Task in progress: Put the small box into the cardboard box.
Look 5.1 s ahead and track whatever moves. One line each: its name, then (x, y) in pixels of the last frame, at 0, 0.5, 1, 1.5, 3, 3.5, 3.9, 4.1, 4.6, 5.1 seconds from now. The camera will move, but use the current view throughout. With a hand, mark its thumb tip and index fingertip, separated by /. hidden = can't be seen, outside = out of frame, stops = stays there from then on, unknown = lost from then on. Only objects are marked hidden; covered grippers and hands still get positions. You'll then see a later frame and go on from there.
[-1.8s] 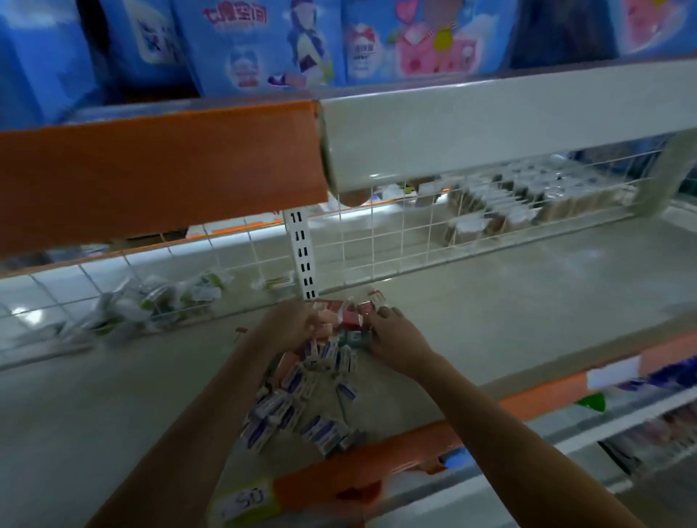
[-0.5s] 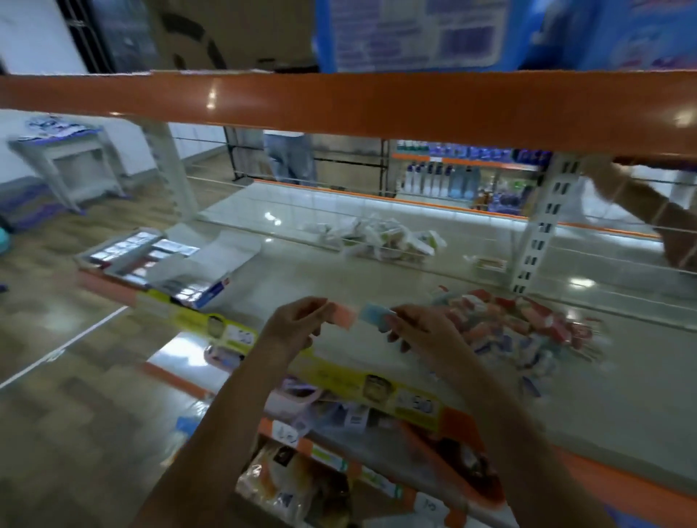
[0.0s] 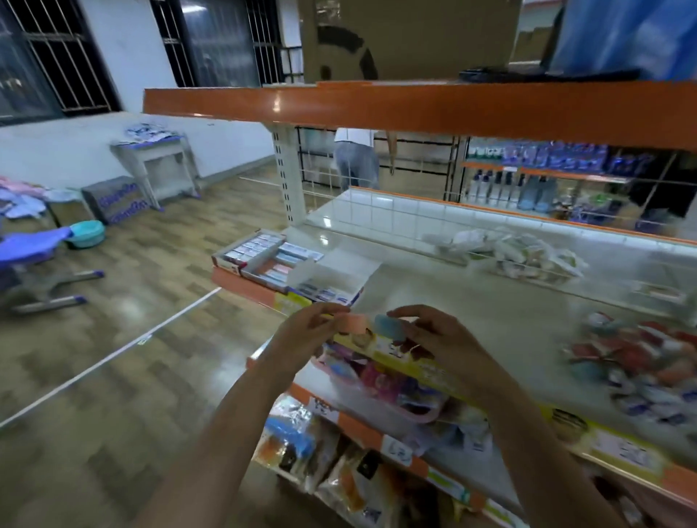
pink eraser: (352, 323) (289, 277) (263, 250) (248, 235) (280, 263) stops
blue eraser: (389, 326) (320, 271) (283, 242) (273, 259) hidden hidden hidden hidden hidden hidden
left hand: (345, 317)/(350, 312) (290, 283)/(290, 270) (265, 256)/(262, 246) (247, 238)/(253, 233) (284, 261)/(293, 254) (287, 256)/(296, 253) (360, 258)/(371, 252) (435, 304)/(448, 292) (631, 407)/(636, 395) (649, 394)/(657, 370)
right hand: (400, 326)/(388, 316) (321, 285)/(318, 265) (279, 248)/(283, 235) (272, 256)/(275, 250) (296, 270)/(309, 270) (290, 262)/(311, 265) (363, 278)/(381, 267) (439, 320)/(462, 307) outside outside

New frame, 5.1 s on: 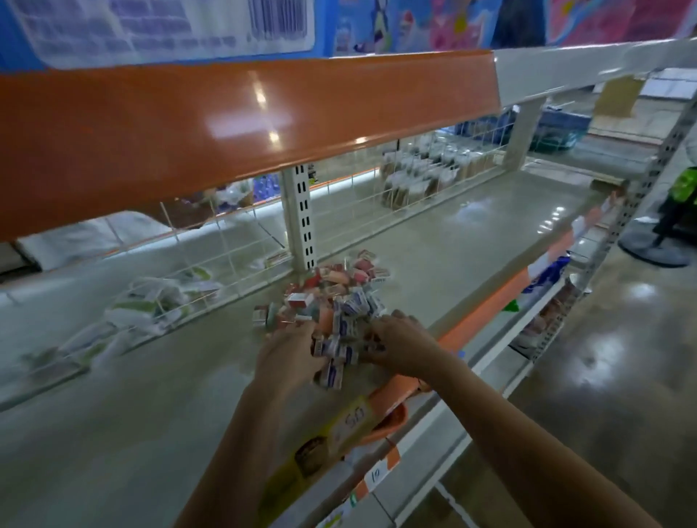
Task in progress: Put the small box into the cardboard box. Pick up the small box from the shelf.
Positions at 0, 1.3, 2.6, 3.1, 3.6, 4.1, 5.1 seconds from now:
small white and blue box: (320, 346) outside outside outside outside hidden hidden
small white and blue box: hidden (182, 517) outside hidden hidden hidden hidden
left hand: (328, 351)/(318, 326) outside outside outside outside outside (223, 472)/(225, 436)
right hand: (361, 348)/(370, 334) (172, 514)/(150, 513) outside outside outside outside (278, 458)/(284, 408)

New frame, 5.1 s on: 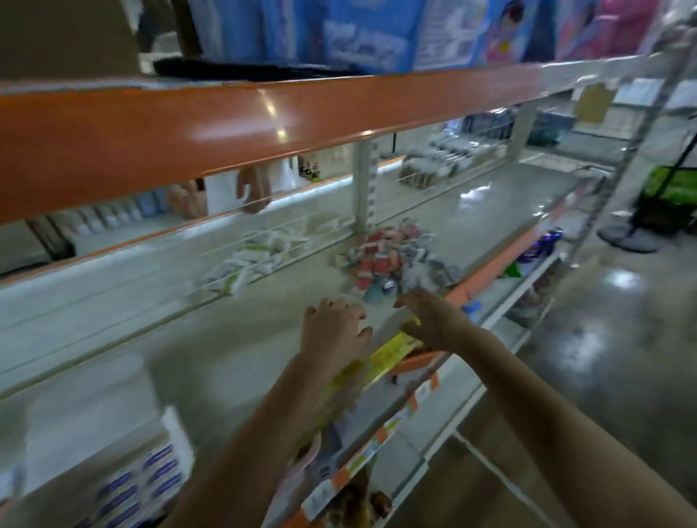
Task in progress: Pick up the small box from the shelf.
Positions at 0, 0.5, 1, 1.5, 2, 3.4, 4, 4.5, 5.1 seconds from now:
small red and white box: hidden hidden hidden (388, 241) (368, 300) outside outside outside outside
small white and blue box: hidden hidden hidden hidden (396, 278) (42, 496) hidden hidden hidden
left hand: (371, 326)/(362, 312) (416, 262)/(405, 251) (383, 243)/(376, 238) (397, 242)/(380, 234) (378, 303)/(360, 289) outside outside outside outside
right hand: (398, 324)/(393, 300) (446, 269)/(444, 258) (415, 240)/(411, 224) (422, 244)/(418, 237) (397, 283)/(382, 273) (42, 522)/(17, 494) (77, 494)/(54, 501) outside outside

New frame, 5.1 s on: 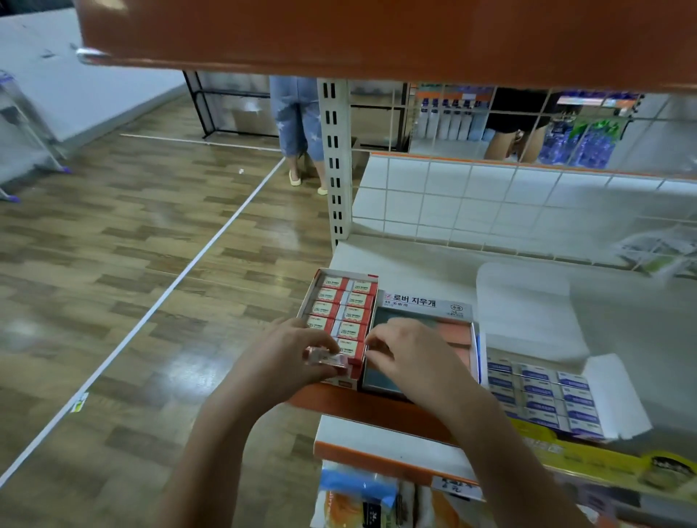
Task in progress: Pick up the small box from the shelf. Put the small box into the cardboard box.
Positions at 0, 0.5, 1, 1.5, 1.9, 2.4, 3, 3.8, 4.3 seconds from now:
small red and white box: (330, 358) (341, 362) (345, 368) hidden hidden hidden hidden hidden hidden
left hand: (341, 364)/(342, 343) (337, 357)/(345, 344) (346, 358)/(356, 354) (489, 292)/(490, 286) outside outside outside outside outside
right hand: (358, 342)/(359, 334) (357, 343)/(359, 336) (357, 341)/(357, 331) (491, 307)/(489, 284) outside outside outside outside outside

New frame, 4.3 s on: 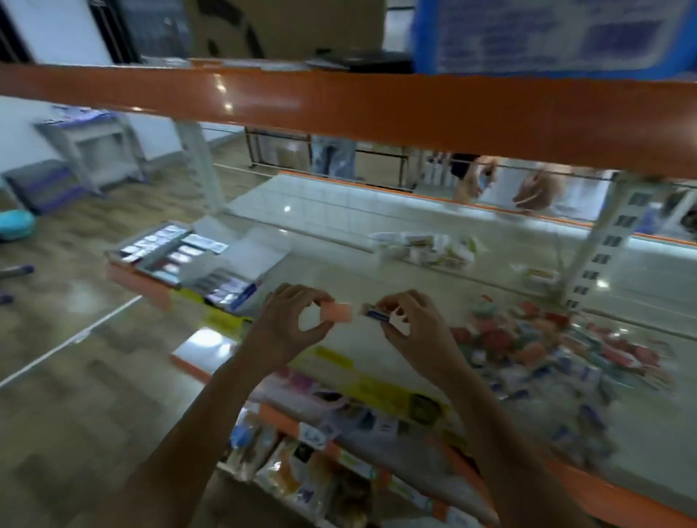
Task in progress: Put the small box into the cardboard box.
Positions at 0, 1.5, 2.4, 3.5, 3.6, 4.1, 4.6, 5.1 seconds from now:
pink eraser: (335, 312) (201, 244) (191, 238) (195, 250) (195, 250) hidden hidden hidden
small white and blue box: (377, 315) (218, 263) hidden hidden hidden hidden hidden hidden
left hand: (331, 320)/(327, 303) (202, 249)/(209, 239) (192, 244)/(200, 233) (194, 250)/(206, 248) (201, 236)/(213, 234) (306, 301)/(328, 285) (482, 382)/(493, 362) (609, 353)/(612, 335)
right hand: (383, 321)/(378, 303) (218, 259)/(220, 258) (218, 260)/(223, 263) (203, 250)/(211, 253) (215, 247)/(225, 245) (320, 305)/(342, 293) (511, 414)/(543, 400) (655, 399)/(679, 385)

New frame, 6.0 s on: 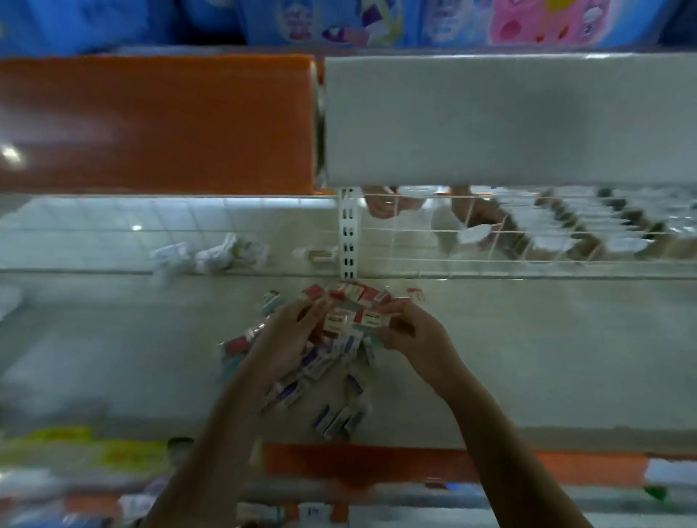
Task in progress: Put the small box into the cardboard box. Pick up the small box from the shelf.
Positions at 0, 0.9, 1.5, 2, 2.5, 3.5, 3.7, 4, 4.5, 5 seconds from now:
small red and white box: (337, 321) outside outside outside outside outside outside outside hidden hidden
small red and white box: (374, 319) outside outside outside outside outside hidden hidden hidden hidden
left hand: (324, 299)/(333, 315) outside outside outside outside outside outside outside outside outside
right hand: (373, 332)/(375, 314) outside outside outside outside outside outside outside outside outside

